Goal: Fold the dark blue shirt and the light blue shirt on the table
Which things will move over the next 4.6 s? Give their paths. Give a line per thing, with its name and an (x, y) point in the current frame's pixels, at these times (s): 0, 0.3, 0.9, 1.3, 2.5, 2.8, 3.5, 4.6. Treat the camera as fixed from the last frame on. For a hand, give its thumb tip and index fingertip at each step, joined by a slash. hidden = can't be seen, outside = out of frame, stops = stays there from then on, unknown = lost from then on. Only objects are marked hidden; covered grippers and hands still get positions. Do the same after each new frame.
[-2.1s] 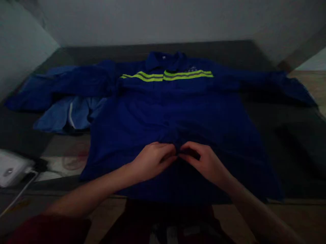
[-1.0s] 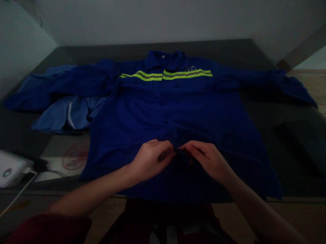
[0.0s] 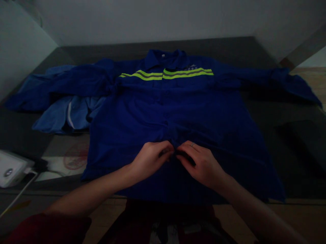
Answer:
left hand: (170, 152)/(172, 156) (173, 150)/(173, 157) (173, 153)/(168, 159) (174, 153)/(172, 157) (175, 148)/(173, 153) (175, 153)/(174, 157) (166, 161)/(169, 161) (91, 177)/(92, 173)
right hand: (179, 155)/(175, 154) (180, 152)/(181, 158) (179, 153)/(182, 159) (180, 150)/(183, 157) (183, 148)/(183, 152) (181, 151)/(179, 155) (195, 156)/(191, 155) (269, 185)/(263, 172)

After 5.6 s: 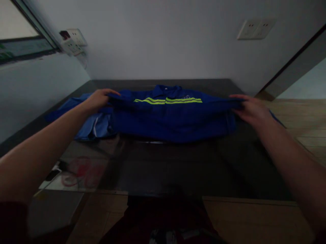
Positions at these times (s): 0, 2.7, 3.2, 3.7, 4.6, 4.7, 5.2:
dark blue shirt with reflective stripes: (169, 127) (167, 140) stops
left hand: (113, 93)/(120, 95) (90, 205)/(91, 207) unknown

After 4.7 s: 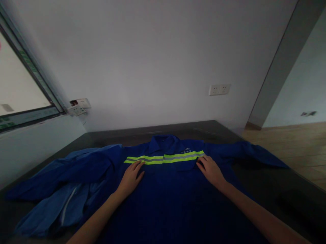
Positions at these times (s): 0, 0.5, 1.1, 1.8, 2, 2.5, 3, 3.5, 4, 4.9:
left hand: (143, 171)/(145, 163) (145, 170)/(147, 161) (152, 155)/(156, 151) (160, 157)/(165, 154) (161, 158)/(167, 154) (160, 157)/(165, 156) (161, 155)/(164, 152) (162, 157)/(165, 150) (161, 155)/(162, 148) (157, 137)/(157, 136)
right hand: (198, 162)/(197, 162) (193, 153)/(192, 152) (187, 148)/(185, 147) (171, 151)/(167, 151) (172, 152)/(168, 153) (165, 153)/(166, 152) (164, 152)/(162, 148) (170, 147)/(170, 143) (172, 142)/(172, 140) (172, 137)/(174, 136)

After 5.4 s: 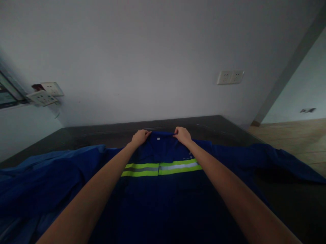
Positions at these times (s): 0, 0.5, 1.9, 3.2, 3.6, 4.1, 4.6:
left hand: (151, 132)/(150, 136) (150, 132)/(150, 136) (146, 135)/(145, 134) (152, 132)/(151, 130) (142, 140)/(142, 136) (145, 144)/(143, 138) (145, 146)/(142, 139)
right hand: (174, 136)/(175, 134) (174, 134)/(174, 135) (177, 134)/(174, 133) (171, 130)/(171, 130) (177, 132)/(172, 133) (145, 139)/(141, 136) (145, 140)/(143, 136)

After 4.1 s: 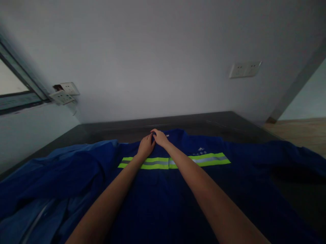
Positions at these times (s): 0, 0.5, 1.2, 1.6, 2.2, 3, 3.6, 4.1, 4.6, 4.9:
left hand: (154, 140)/(153, 133) (154, 141)/(151, 135) (148, 141)/(148, 136) (142, 138)/(141, 139) (141, 138)/(141, 136) (161, 144)/(160, 137) unknown
right hand: (155, 135)/(151, 132) (155, 136)/(153, 131) (159, 132)/(158, 130) (159, 134)/(156, 131) (157, 138)/(154, 133) (190, 130)/(181, 131) (182, 132)/(180, 133) (180, 133)/(180, 127) (178, 135)/(180, 127) (173, 139)/(180, 133)

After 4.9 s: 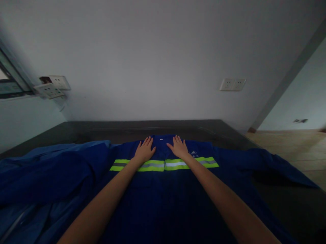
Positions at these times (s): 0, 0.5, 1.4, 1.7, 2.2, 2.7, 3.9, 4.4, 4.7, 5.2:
left hand: (155, 147)/(153, 139) (153, 138)/(153, 136) (151, 132)/(151, 132) (152, 140)/(151, 136) (156, 144)/(153, 137) (147, 140)/(145, 135) (151, 144)/(149, 137) (150, 143)/(147, 135) (149, 143)/(147, 136) (151, 144)/(149, 136)
right hand: (167, 143)/(174, 137) (168, 144)/(174, 137) (168, 143)/(174, 137) (169, 143)/(175, 137) (168, 142)/(175, 137) (183, 132)/(183, 128) (151, 135)/(153, 135) (150, 135)/(153, 135) stops

